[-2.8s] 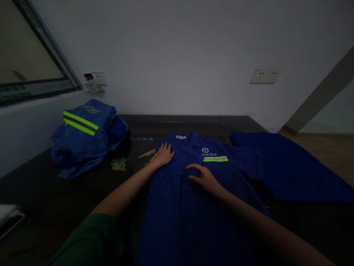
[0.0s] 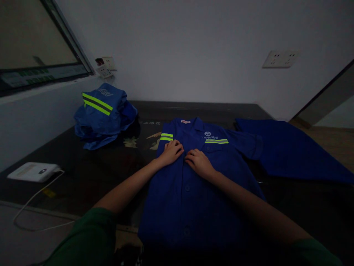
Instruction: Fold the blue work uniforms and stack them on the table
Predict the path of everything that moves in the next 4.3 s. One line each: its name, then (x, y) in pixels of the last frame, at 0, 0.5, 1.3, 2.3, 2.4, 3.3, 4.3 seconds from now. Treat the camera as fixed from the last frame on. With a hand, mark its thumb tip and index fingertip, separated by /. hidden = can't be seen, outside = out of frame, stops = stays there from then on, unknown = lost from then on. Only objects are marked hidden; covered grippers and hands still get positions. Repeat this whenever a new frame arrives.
blue short-sleeved work shirt with reflective stripes: (198, 177) (198, 178) (198, 178) (195, 184) (195, 184) (195, 182) (193, 175)
left hand: (183, 150)/(183, 151) (175, 137)/(176, 132) (168, 132)/(172, 127) (133, 262)/outside outside (127, 248)/(128, 260) (164, 252)/(174, 206)
right hand: (187, 160)/(185, 160) (179, 152)/(183, 153) (181, 152)/(183, 152) (153, 144)/(157, 137) (153, 142)/(157, 135) (153, 152)/(154, 151) (162, 145)/(162, 138)

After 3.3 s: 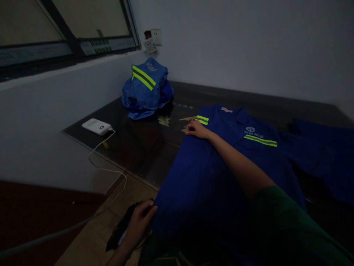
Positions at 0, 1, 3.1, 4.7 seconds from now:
blue short-sleeved work shirt with reflective stripes: (227, 174) (226, 167) (222, 166) (223, 173)
left hand: (158, 204)/(156, 213) (187, 221)/(203, 188) (306, 161)/(312, 146) unknown
right hand: (186, 133)/(186, 133) (196, 129)/(195, 122) unknown

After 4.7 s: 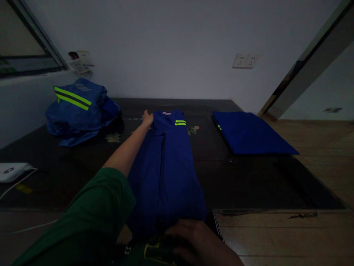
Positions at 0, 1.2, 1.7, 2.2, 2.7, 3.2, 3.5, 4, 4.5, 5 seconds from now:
blue short-sleeved work shirt with reflective stripes: (167, 164) (165, 169) (165, 169) (164, 168) (164, 165) (166, 157) (166, 151) (165, 151) (165, 151) (166, 155)
right hand: (179, 251)/(167, 239) (197, 226)/(197, 228) (195, 224)/(190, 220) (218, 211)/(220, 225) (186, 135)/(186, 130) (191, 120)/(189, 119) (186, 115)/(184, 113) (185, 112)/(184, 114) (184, 113)/(183, 114) (179, 121)/(181, 118)

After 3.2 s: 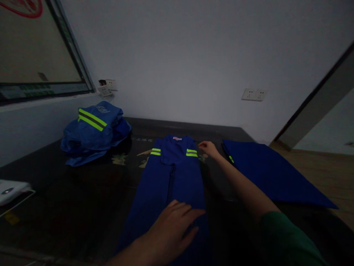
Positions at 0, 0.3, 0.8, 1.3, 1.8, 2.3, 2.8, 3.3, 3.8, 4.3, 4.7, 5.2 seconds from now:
blue short-sleeved work shirt with reflective stripes: (171, 192) (172, 182) (171, 181) (171, 182) (172, 187) (169, 194) (169, 195) (169, 196) (169, 196) (171, 201) (169, 205) (169, 205)
left hand: (193, 227)/(205, 212) (212, 224)/(216, 199) (210, 230)/(221, 215) (211, 237)/(223, 223) (209, 254)/(219, 221) (159, 155)/(169, 151) (161, 157)/(166, 158) (171, 169)/(177, 167) (171, 173)/(177, 173) (156, 239)/(158, 249) outside outside
right hand: (200, 148)/(198, 147) (195, 141)/(193, 139) (194, 138)/(192, 140) (193, 139)/(191, 140) (188, 147)/(189, 143) (190, 147)/(190, 144) (190, 152)/(190, 149) (181, 170)/(177, 172) (179, 169)/(175, 168) stops

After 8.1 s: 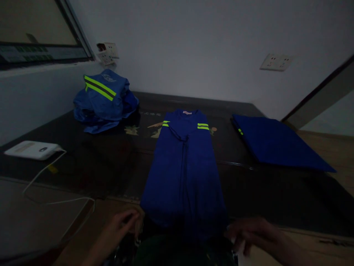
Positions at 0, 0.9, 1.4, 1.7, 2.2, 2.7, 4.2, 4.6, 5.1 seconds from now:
blue short-sleeved work shirt with reflective stripes: (184, 166) (184, 184) (190, 203) (194, 184) (197, 168) (191, 174) (197, 171) stops
left hand: (144, 216)/(144, 223) (139, 245)/(134, 213) outside/(131, 260) unknown
right hand: (236, 224)/(226, 230) (227, 249)/(231, 226) outside/(267, 265) unknown

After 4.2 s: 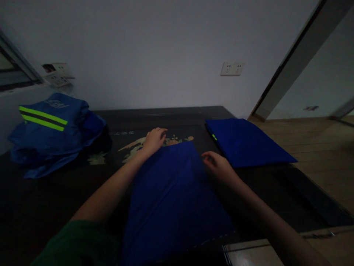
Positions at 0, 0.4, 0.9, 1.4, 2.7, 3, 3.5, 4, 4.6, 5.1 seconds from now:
blue short-sleeved work shirt with reflective stripes: (174, 196) (173, 195) (172, 195) (175, 190) (173, 187) (171, 184) (173, 190) stops
left hand: (165, 137)/(167, 133) (142, 150)/(144, 149) (142, 151)/(143, 147) (147, 149)/(145, 147) (137, 217)/(138, 224) (123, 204)/(133, 201) (134, 203)/(135, 212) (146, 204)/(147, 194) (149, 189)/(147, 176) (162, 164)/(162, 154)
right hand: (204, 161)/(201, 158) (188, 143)/(185, 141) (191, 143)/(189, 141) (191, 145)/(188, 144) (213, 207)/(220, 213) (220, 213)/(225, 225) (213, 209)/(221, 220) (205, 199)/(203, 185) (199, 187)/(200, 173) (190, 162)/(189, 152)

